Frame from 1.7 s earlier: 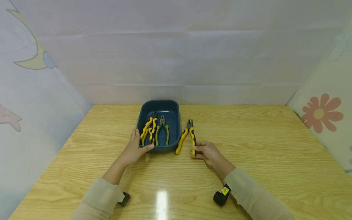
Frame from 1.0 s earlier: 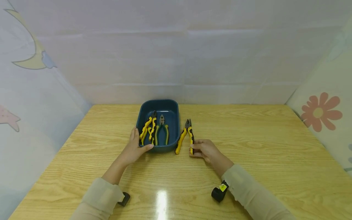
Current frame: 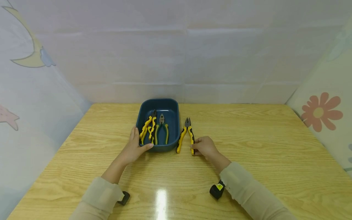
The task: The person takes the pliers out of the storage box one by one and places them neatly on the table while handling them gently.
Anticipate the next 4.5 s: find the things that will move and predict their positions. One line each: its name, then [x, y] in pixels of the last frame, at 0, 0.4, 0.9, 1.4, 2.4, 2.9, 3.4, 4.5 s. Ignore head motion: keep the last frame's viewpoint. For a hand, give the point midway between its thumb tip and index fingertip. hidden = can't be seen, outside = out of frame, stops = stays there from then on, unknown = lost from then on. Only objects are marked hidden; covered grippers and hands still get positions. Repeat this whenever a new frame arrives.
right hand: [194, 146] [194, 147] [195, 146] [196, 142] [187, 138] [183, 135] [180, 134] [169, 131]

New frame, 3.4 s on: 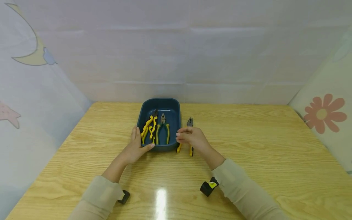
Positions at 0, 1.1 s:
right hand: [181, 134] [170, 131]

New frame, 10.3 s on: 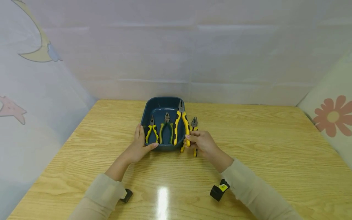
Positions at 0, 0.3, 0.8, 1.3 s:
yellow and black pliers: [182, 118] [184, 120] [189, 121] [193, 123]
right hand: [190, 135] [191, 137] [196, 139] [202, 140]

